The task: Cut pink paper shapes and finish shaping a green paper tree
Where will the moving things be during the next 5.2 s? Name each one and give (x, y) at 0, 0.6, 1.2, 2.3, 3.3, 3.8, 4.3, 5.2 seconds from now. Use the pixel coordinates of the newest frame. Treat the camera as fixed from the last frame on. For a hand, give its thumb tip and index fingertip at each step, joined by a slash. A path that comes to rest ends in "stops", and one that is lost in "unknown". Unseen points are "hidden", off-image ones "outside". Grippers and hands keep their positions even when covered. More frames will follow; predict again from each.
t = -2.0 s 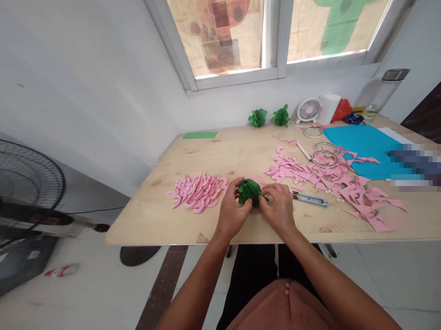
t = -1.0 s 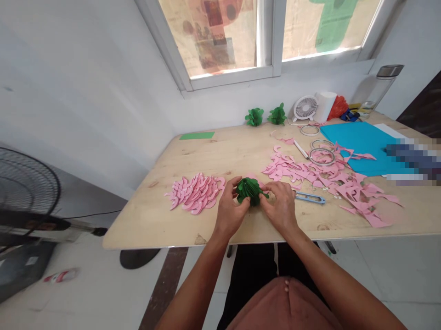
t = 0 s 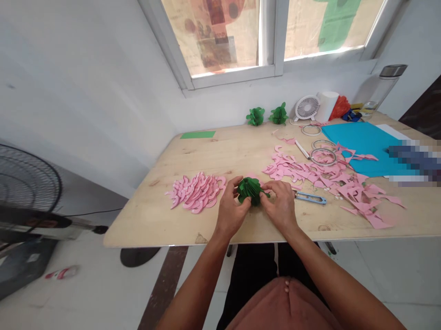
green honeycomb paper tree: (249, 191) (248, 190) (247, 192) (250, 191) (250, 195) (249, 198) (241, 199) (255, 190)
left hand: (248, 198)/(244, 178) (249, 199)/(243, 178) (231, 203)/(223, 183) (249, 196)/(256, 176) (249, 197)/(253, 196) (247, 196)/(251, 200) (242, 189)/(240, 195) (253, 177)/(248, 183)
right hand: (264, 193)/(262, 192) (262, 192)/(260, 194) (262, 193)/(260, 195) (261, 194)/(259, 195) (257, 196)/(256, 198) (255, 197)/(253, 199) (263, 192)/(260, 191) (305, 175)/(301, 176)

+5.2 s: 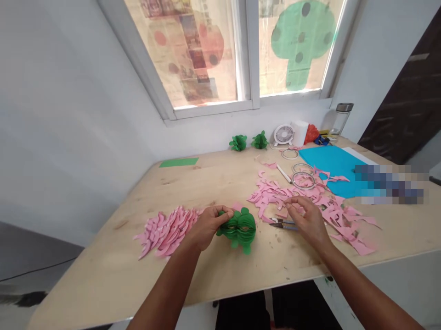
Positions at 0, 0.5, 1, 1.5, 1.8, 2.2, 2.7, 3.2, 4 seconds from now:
green honeycomb paper tree: (240, 227) (242, 233) (238, 238) (240, 240) (240, 240) (240, 235) (240, 234) (242, 234) (249, 247)
left hand: (237, 213)/(233, 219) (235, 214)/(234, 220) (231, 219)/(231, 223) (233, 221)/(233, 225) (233, 220)/(233, 225) (233, 217)/(233, 223) (234, 218)/(234, 223) (237, 229)/(240, 233) (244, 269)/(250, 272)
right hand: (289, 204)/(286, 205) (302, 166)/(301, 170) (300, 176)/(296, 179) (296, 179)/(295, 183) (296, 179)/(296, 184) (299, 178)/(299, 181) (296, 184)/(298, 184) (285, 186)/(285, 188) (268, 268)/(262, 269)

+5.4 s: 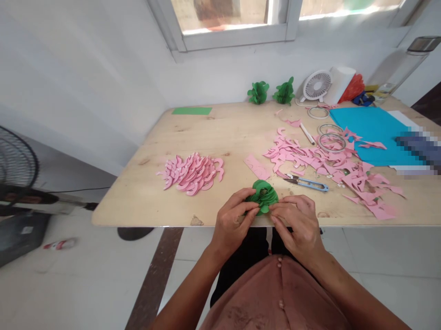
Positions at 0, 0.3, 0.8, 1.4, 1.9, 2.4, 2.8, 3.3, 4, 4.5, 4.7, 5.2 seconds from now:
left hand: (255, 209)/(260, 210) (255, 209)/(260, 210) (255, 206)/(259, 209) (255, 205)/(260, 206) (258, 205)/(263, 207) (258, 202)/(262, 205) (257, 199)/(261, 203) (257, 197)/(260, 202) (259, 196)/(262, 201) (258, 194)/(262, 200) stops
right hand: (276, 216)/(272, 218) (276, 215)/(271, 219) (276, 215)/(271, 218) (279, 214)/(273, 216) (276, 206)/(274, 208) (277, 208)/(271, 203) (273, 203)/(268, 202) (274, 201)/(270, 201) (273, 201)/(269, 198) (271, 199)/(268, 201) stops

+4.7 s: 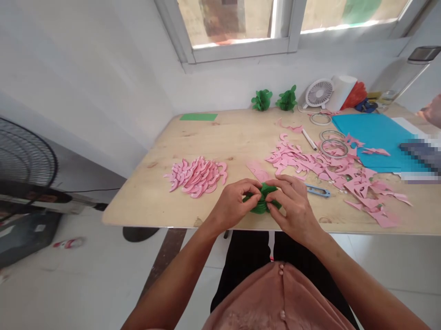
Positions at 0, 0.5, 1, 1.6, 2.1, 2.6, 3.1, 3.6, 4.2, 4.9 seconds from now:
green honeycomb paper tree: (263, 198) (261, 197) (259, 194) (259, 193) (260, 191) (260, 190) (260, 190) (261, 189) (259, 186) (259, 184)
right hand: (271, 202)/(268, 204) (270, 200)/(266, 203) (268, 198)/(265, 201) (267, 198)/(264, 201) (265, 199)/(262, 201) stops

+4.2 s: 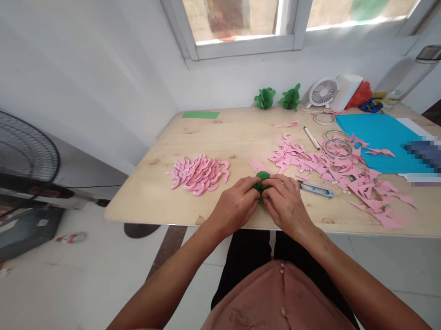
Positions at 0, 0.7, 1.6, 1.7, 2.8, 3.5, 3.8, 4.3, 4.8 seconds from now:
green honeycomb paper tree: (262, 185) (262, 183) (263, 180) (263, 180) (265, 195) (268, 197) stops
right hand: (266, 197)/(262, 199) (266, 195)/(263, 198) (264, 195)/(261, 197) (263, 195)/(260, 196) (282, 196)/(276, 188) (275, 199)/(270, 200) (276, 200)/(271, 200) (277, 203)/(271, 202) (276, 204)/(271, 204)

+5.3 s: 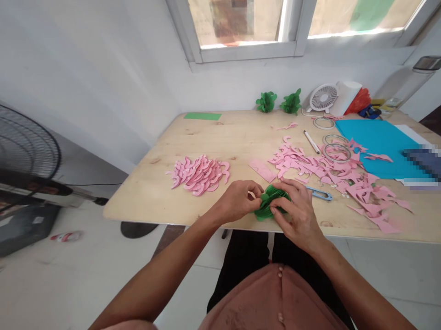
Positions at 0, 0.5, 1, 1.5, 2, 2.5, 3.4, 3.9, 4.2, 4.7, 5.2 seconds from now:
left hand: (259, 203)/(261, 205) (259, 201)/(261, 204) (259, 200)/(261, 203) (259, 200)/(260, 202) (260, 200)/(261, 202) (262, 201)/(264, 204) (264, 201)/(269, 201) (265, 201)/(269, 202) stops
right hand: (275, 207)/(271, 208) (275, 209)/(271, 209) (275, 208)/(270, 212) (274, 210)/(269, 214) (274, 209)/(272, 215) (274, 206)/(272, 212) (275, 206)/(271, 211) (279, 196)/(275, 198) stops

